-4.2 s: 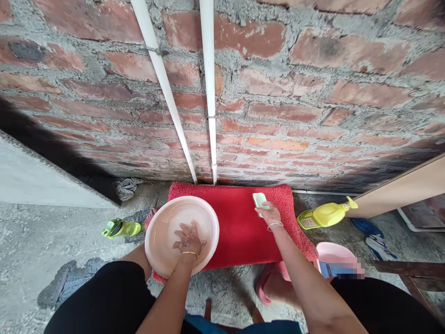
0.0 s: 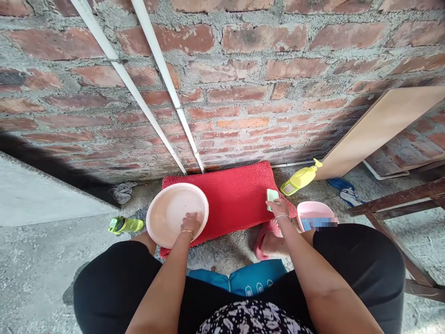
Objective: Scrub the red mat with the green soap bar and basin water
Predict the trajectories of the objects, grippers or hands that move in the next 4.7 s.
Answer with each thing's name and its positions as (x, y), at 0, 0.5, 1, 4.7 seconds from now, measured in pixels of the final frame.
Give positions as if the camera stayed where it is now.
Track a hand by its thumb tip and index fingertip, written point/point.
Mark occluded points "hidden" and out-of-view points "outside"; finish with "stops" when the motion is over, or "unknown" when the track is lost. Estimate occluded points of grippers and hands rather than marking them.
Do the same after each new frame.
green soap bar: (273, 198) (235, 201) (272, 203) (260, 208)
left hand: (197, 221)/(197, 215) (195, 222)/(195, 218) (198, 221)/(200, 216) (201, 218)/(206, 217)
right hand: (267, 202)/(268, 200) (238, 211)/(237, 204) (262, 209)/(263, 205) (257, 215)/(261, 212)

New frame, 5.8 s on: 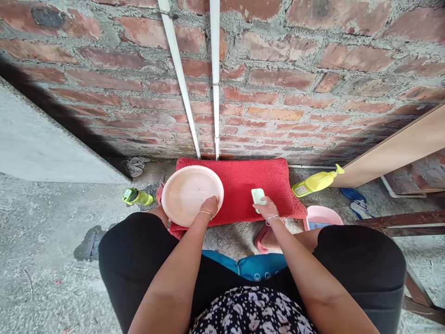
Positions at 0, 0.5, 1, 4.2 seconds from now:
green soap bar: (259, 198) (247, 195) (261, 194) (258, 191)
right hand: (247, 204)/(252, 201) (246, 204)/(250, 197) (256, 201)/(259, 197) (252, 194)/(255, 194)

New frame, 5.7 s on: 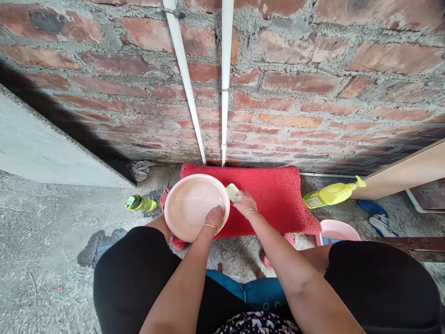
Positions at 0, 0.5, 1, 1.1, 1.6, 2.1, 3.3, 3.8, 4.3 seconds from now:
green soap bar: (234, 193) (256, 197) (280, 202) (269, 196) (243, 185) (282, 188) (296, 182) (225, 176) (271, 184)
left hand: (219, 211)/(221, 212) (219, 211)/(221, 211) (212, 211)/(210, 198) (215, 216)/(209, 195) (215, 219)/(209, 196) (215, 219)/(209, 194) (211, 217)/(205, 193) stops

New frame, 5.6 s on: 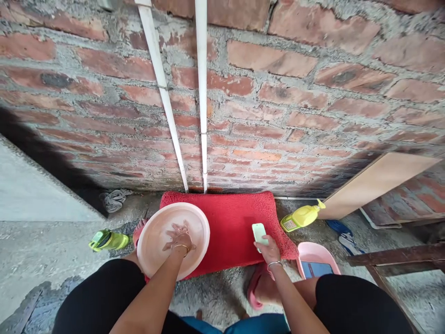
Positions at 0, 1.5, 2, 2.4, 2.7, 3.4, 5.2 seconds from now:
green soap bar: hidden (236, 204) (257, 212) (214, 220) (266, 223) (211, 206) (249, 238)

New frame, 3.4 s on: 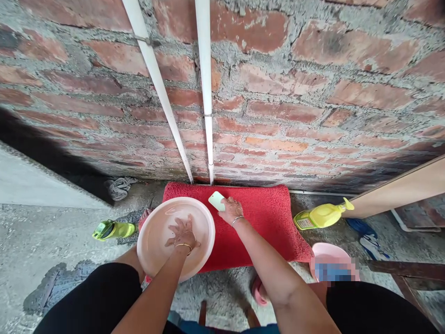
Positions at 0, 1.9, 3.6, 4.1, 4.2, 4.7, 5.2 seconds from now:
green soap bar: (218, 201) (259, 237) (256, 241) (278, 237) (301, 246) (228, 239) (221, 239)
right hand: (220, 214)/(220, 204) (258, 251)/(259, 242) (248, 252)/(251, 245) (275, 248)/(277, 240) (287, 248)/(291, 243) (232, 252)/(232, 240) (221, 251)/(219, 234)

